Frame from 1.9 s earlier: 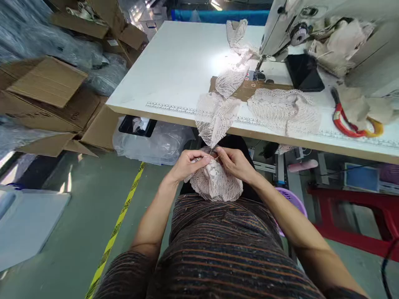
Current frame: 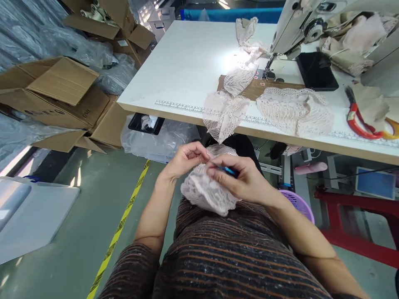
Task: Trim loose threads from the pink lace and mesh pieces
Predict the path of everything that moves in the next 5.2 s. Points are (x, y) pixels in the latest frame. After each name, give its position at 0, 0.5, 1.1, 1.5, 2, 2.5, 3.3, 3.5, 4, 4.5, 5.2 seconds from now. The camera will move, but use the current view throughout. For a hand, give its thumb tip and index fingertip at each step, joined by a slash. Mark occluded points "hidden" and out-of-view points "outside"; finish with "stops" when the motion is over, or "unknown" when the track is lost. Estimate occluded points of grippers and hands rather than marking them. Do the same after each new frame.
blue-handled thread snips: (227, 169) (232, 164) (233, 163) (236, 157) (246, 174) (263, 154) (234, 176) (237, 167) (221, 156) (216, 166) (243, 157)
pink lace piece: (208, 189) (218, 174) (219, 173) (220, 174) (220, 178) (225, 175) hidden hidden hidden hidden hidden
pink lace piece: (224, 115) (224, 115) (224, 115) (224, 115) (224, 115) (224, 114) (219, 179) (220, 178) (218, 177) (216, 179) (221, 177)
pink lace piece: (239, 80) (239, 80) (239, 80) (239, 80) (239, 80) (239, 80) (239, 80) (239, 80) (239, 80) (239, 80) (230, 124)
left hand: (212, 160)/(206, 158) (219, 166)/(215, 163) (218, 158)/(209, 158) (218, 158)/(206, 148) (222, 161)/(219, 153) (221, 138)/(218, 141) (222, 170)/(219, 171) (220, 169)/(215, 170) (215, 168)/(214, 169) (217, 168)/(211, 173) unknown
right hand: (207, 175)/(204, 177) (215, 164)/(221, 168) (215, 163)/(222, 169) (217, 161)/(223, 162) (232, 176)/(234, 182) (250, 152)/(247, 157) (221, 179)/(217, 180) (225, 164)/(224, 174) (219, 154)/(220, 169) (216, 162)/(221, 177) (249, 150)/(235, 165)

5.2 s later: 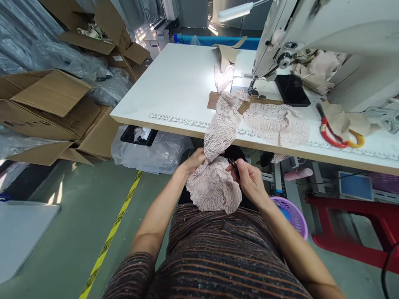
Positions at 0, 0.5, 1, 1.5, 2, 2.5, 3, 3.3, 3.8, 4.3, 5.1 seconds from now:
blue-handled thread snips: (234, 166) (237, 157) (227, 161) (224, 156) (223, 152) (219, 155) (326, 151) (309, 157) (278, 161) (257, 158) (245, 164)
pink lace piece: (217, 162) (213, 178) (211, 180) (217, 177) (217, 178) (217, 179) (277, 173) (279, 174) (256, 170) (238, 172) (223, 180)
right hand: (238, 160)/(227, 174) (239, 152)/(230, 167) (211, 165)/(217, 166) (224, 155)/(224, 166) (223, 149)/(220, 162) (216, 156)/(216, 166) (308, 157)/(298, 160) (290, 155)/(286, 160) (262, 160)/(259, 163) (245, 154)/(245, 156) (228, 164)/(230, 169)

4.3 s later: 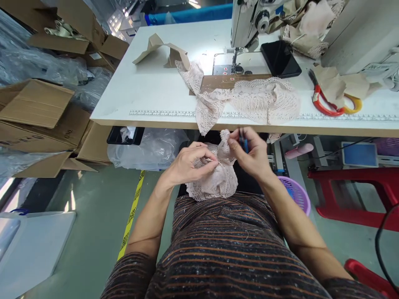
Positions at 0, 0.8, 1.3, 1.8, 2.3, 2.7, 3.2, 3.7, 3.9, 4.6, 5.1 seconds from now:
blue-handled thread snips: (243, 141) (231, 150) (228, 148) (225, 144) (225, 139) (239, 141) (244, 149) (207, 144) (211, 144) (195, 134) (191, 138)
pink lace piece: (223, 159) (209, 169) (208, 169) (207, 169) (207, 168) (212, 167) (207, 173) hidden hidden hidden hidden
pink lace piece: (210, 109) (210, 109) (210, 109) (210, 109) (210, 109) (210, 109) (206, 109) (196, 157) (191, 152) (185, 152) (185, 153)
left hand: (217, 164)/(215, 165) (211, 153)/(207, 152) (205, 149)/(198, 151) (204, 150)/(196, 139) (202, 145)/(199, 136) (203, 172)/(206, 153) (209, 130)/(207, 137) (202, 160)/(199, 164) (189, 145)/(188, 150) (191, 141)/(192, 142) (189, 143)/(193, 146)
right hand: (230, 140)/(231, 141) (214, 152)/(217, 157) (209, 151)/(215, 157) (205, 151)/(213, 151) (207, 145)/(210, 142) (219, 150)/(221, 145) (231, 147)/(227, 151) (193, 147)/(196, 152) (191, 147)/(205, 158) (195, 131)/(204, 149) (191, 134)/(200, 151)

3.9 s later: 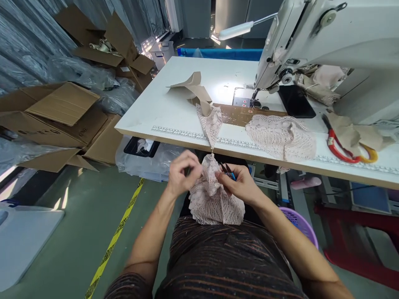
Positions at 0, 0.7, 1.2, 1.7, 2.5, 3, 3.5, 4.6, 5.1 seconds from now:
blue-handled thread snips: (229, 173) (212, 158) (208, 162) (213, 163) (216, 157) (221, 142) (262, 128) (251, 141) (248, 149)
pink lace piece: (210, 179) (202, 175) (202, 176) (202, 180) (193, 170) (169, 155) hidden (192, 118) (192, 118)
pink lace piece: (211, 125) (211, 125) (211, 125) (211, 125) (206, 130) (212, 125) (244, 149) (226, 169) (226, 169)
beige mesh fabric strip: (195, 89) (195, 89) (195, 89) (195, 89) (195, 89) (168, 121) (223, 109) (234, 109) (232, 103)
left hand: (206, 169)/(204, 173) (208, 165)/(208, 165) (206, 166)/(208, 169) (207, 169)/(208, 173) (199, 143)/(197, 147) (187, 127)/(176, 134) (218, 103)/(216, 98) (233, 124)/(227, 126) (233, 119)/(225, 121)
right hand: (210, 173)/(220, 184) (214, 156)/(218, 174) (210, 159)/(214, 175) (215, 161)/(211, 174) (216, 156)/(217, 165) (214, 144)/(212, 144) (251, 133)/(251, 146) (253, 144)/(250, 159) (247, 146)/(258, 162)

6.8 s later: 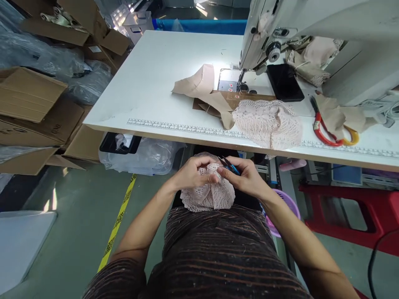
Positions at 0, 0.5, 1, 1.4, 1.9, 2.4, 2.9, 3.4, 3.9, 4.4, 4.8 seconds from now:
blue-handled thread snips: (231, 166) (227, 163) (230, 163) (225, 159) stops
left hand: (223, 181)/(219, 168) (216, 178)/(213, 163) (217, 165)/(213, 165) (218, 167)/(216, 146) (218, 170)/(213, 170) (218, 168)/(215, 169) (217, 170)/(213, 173) (217, 173)/(214, 174) stops
right hand: (218, 170)/(215, 173) (217, 166)/(216, 169) (218, 166)/(217, 168) (211, 165)/(212, 168) (211, 167)/(215, 167) (216, 162)/(218, 165) (214, 166)/(214, 166) (217, 163)/(220, 171) (217, 162)/(218, 171) (216, 168)/(216, 172) (217, 166)/(217, 171)

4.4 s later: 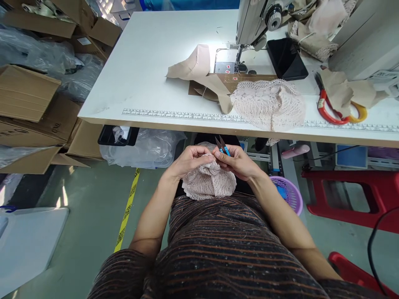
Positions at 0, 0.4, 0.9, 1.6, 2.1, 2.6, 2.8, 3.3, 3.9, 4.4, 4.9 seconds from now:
blue-handled thread snips: (223, 147) (224, 147) (217, 156) (235, 154) (251, 129) (213, 152) (213, 155) (213, 157) (215, 156) (207, 155) (208, 155)
pink lace piece: hidden hidden hidden hidden (189, 164) (194, 168) (195, 169) (195, 166) stops
pink lace piece: (209, 166) (209, 166) (209, 165) (213, 159) (225, 141) hidden hidden hidden hidden hidden hidden
left hand: (217, 160)/(212, 164) (217, 159)/(213, 163) (216, 158)/(213, 162) (201, 170)/(203, 161) (197, 161)/(190, 156) (203, 164)/(198, 164) (204, 170)/(199, 168) (200, 161)/(193, 158) (193, 155)/(187, 155) (192, 161)/(190, 159) (191, 154)/(184, 155)
right hand: (214, 154)/(215, 158) (216, 152)/(216, 158) (216, 154)/(220, 168) (222, 157)/(227, 162) (229, 132)/(235, 131) (202, 158)/(206, 151) (202, 160)/(206, 153) (200, 164)/(206, 154) (208, 161)/(204, 154) (201, 162)/(199, 152) (205, 161)/(198, 154)

